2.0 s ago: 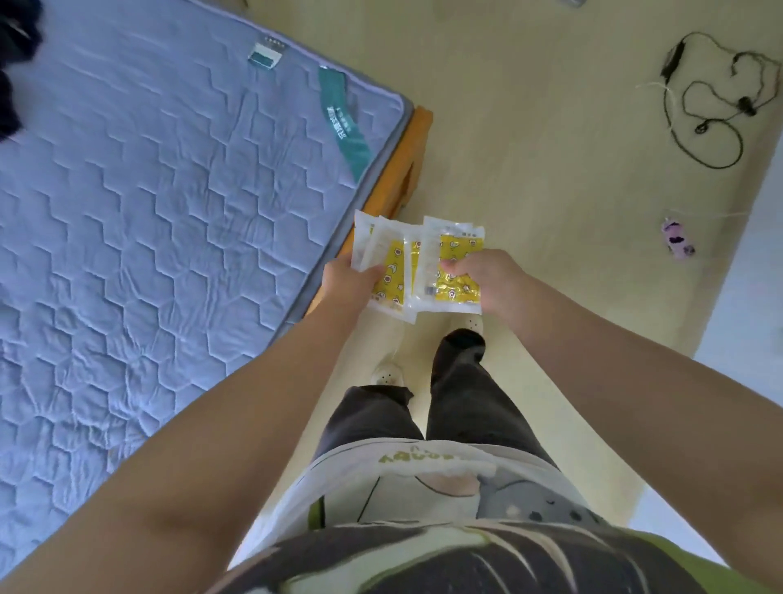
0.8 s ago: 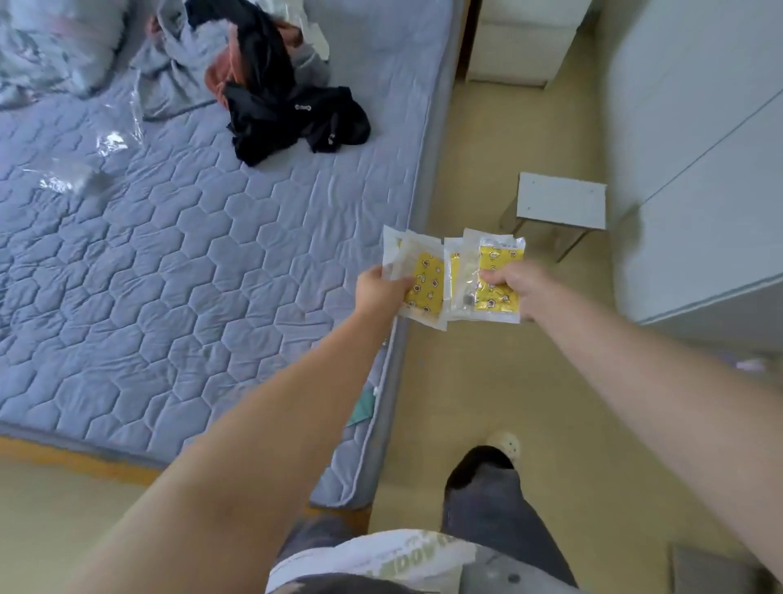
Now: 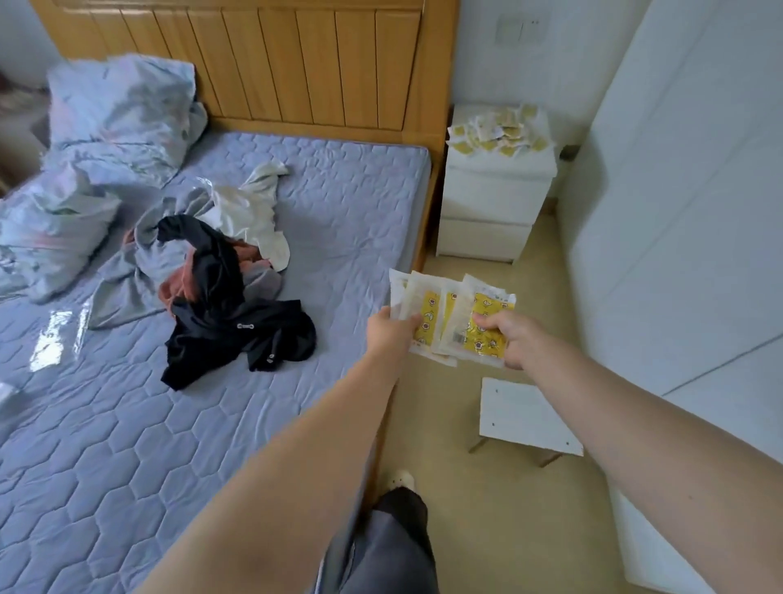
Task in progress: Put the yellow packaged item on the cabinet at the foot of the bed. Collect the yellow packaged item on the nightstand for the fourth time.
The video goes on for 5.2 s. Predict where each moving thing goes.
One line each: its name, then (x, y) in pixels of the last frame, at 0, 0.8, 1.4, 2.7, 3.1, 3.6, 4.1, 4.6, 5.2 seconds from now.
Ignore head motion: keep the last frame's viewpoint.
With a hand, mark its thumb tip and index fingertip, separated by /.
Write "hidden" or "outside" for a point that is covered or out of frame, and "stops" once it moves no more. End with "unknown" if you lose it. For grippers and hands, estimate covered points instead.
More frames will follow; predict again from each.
bunch of yellow-and-white packets: (423, 315) (489, 107) (488, 98) (494, 97) hidden hidden hidden hidden hidden
bunch of yellow-and-white packets: (481, 323) (524, 128) (530, 97) (524, 87) hidden hidden hidden hidden hidden
left hand: (419, 317)/(413, 311) (486, 110)/(481, 107) (485, 91)/(476, 97) (493, 99)/(488, 81) (484, 62)/(479, 37) (405, 27)/outside (181, 80)/(114, 17) outside unknown
right hand: (460, 322)/(467, 322) (516, 113)/(522, 133) (525, 93)/(528, 98) (512, 94)/(521, 90) (503, 53)/(508, 43) (422, 11)/outside (205, 78)/(171, 32) outside unknown

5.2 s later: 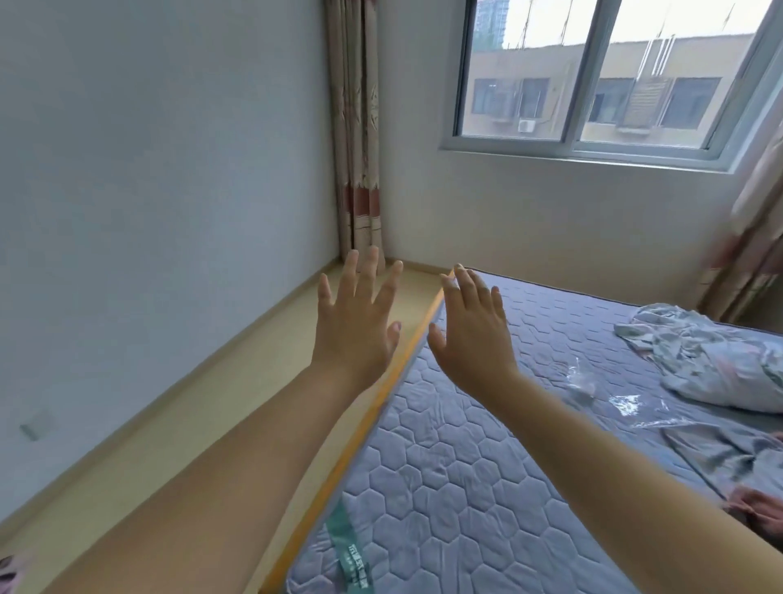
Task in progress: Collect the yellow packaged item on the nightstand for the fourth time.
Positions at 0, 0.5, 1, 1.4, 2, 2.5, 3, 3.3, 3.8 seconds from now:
left hand: (397, 318)/(393, 257) (267, 250)/(265, 211) (267, 198)/(268, 171) (294, 174)/(297, 153) (378, 161)/(381, 146) (434, 155)/(439, 145) (507, 162)/(516, 153) (548, 161)/(561, 158) (640, 172)/(655, 165)
right hand: (433, 323)/(445, 276) (298, 255)/(309, 222) (283, 208)/(290, 186) (306, 175)/(314, 159) (389, 162)/(399, 155) (436, 150)/(447, 146) (512, 162)/(523, 163) (554, 164)/(566, 165) (647, 168)/(662, 164)

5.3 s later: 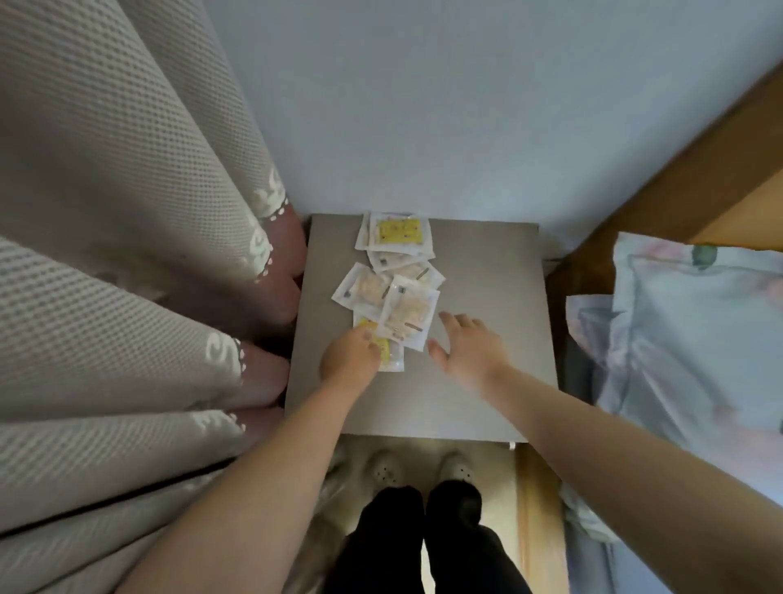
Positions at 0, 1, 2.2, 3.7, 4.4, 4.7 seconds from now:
pair of yellow-and-white packets: (407, 311) (457, 328) (455, 327) (436, 305) (413, 302) (438, 326)
left hand: (367, 339)/(372, 336) (397, 327)/(379, 277) (415, 349)/(392, 311) (371, 350)/(357, 322) (376, 334)/(351, 322) (377, 333)/(350, 331)
right hand: (428, 337)/(441, 310) (458, 358)/(451, 321) (452, 352)/(447, 317) (442, 298)/(440, 297) (416, 295)/(435, 282) (443, 319)/(454, 321)

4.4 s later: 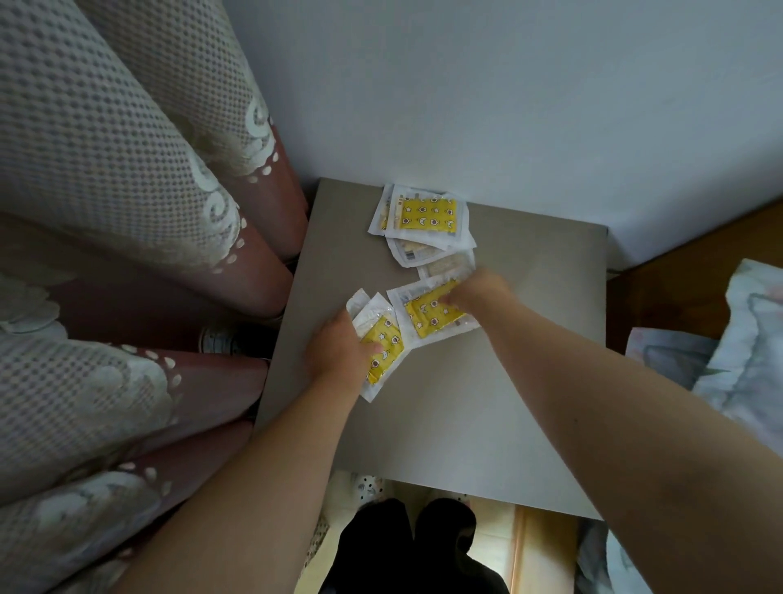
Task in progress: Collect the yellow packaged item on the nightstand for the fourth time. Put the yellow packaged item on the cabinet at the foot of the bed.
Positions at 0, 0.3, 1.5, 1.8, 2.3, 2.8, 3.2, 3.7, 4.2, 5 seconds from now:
small stack of yellow-and-white packets: (378, 344) (381, 347) (473, 571) outside outside hidden hidden hidden hidden hidden
pair of yellow-and-white packets: (434, 307) (462, 344) outside outside outside hidden hidden hidden hidden hidden
left hand: (382, 343)/(352, 322) (383, 343)/(350, 334) (470, 587)/(476, 554) outside outside unknown
right hand: (439, 299)/(466, 286) (470, 336)/(484, 341) outside outside outside unknown

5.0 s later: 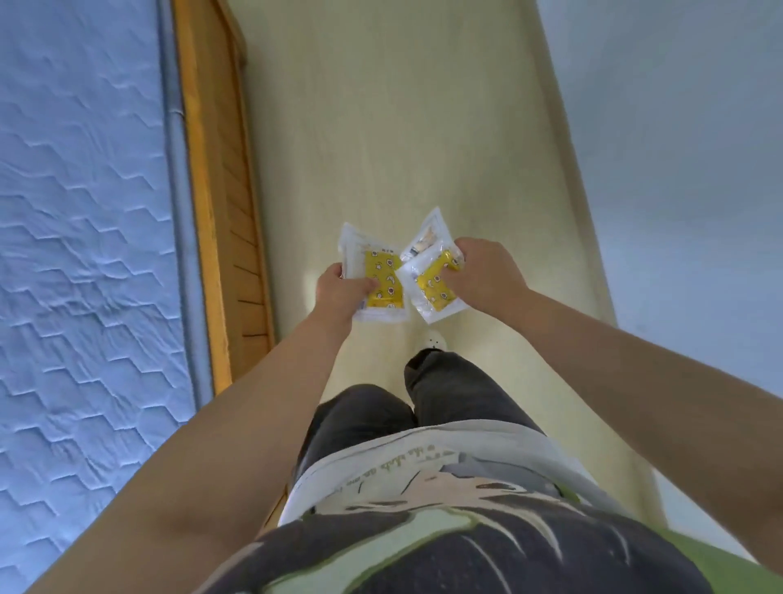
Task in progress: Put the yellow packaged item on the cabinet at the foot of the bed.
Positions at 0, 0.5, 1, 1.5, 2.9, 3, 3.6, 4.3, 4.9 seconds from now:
small stack of yellow-and-white packets: (377, 277) (230, 43) outside outside outside outside outside outside outside
pair of yellow-and-white packets: (433, 272) outside outside outside outside outside outside outside outside
left hand: (379, 287)/(366, 273) (235, 45)/(216, 41) outside outside outside outside outside outside outside
right hand: (452, 267)/(458, 272) outside outside outside outside outside outside outside outside

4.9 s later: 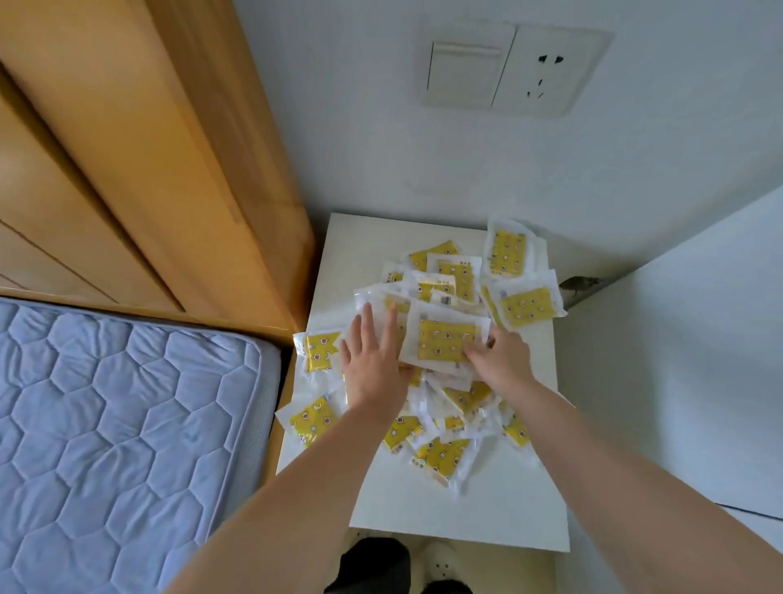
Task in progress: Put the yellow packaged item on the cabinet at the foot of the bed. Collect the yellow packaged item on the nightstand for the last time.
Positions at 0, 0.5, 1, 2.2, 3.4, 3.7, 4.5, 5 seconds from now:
small stack of yellow-and-white packets: (389, 333) (401, 371) hidden hidden hidden hidden hidden hidden
pair of yellow-and-white packets: (444, 339) (441, 338) (460, 364) hidden hidden hidden hidden hidden
left hand: (407, 360)/(389, 300) (412, 370)/(393, 317) (441, 360)/(413, 294) unknown
right hand: (467, 339)/(478, 341) (463, 346)/(493, 316) (484, 350)/(499, 286) unknown

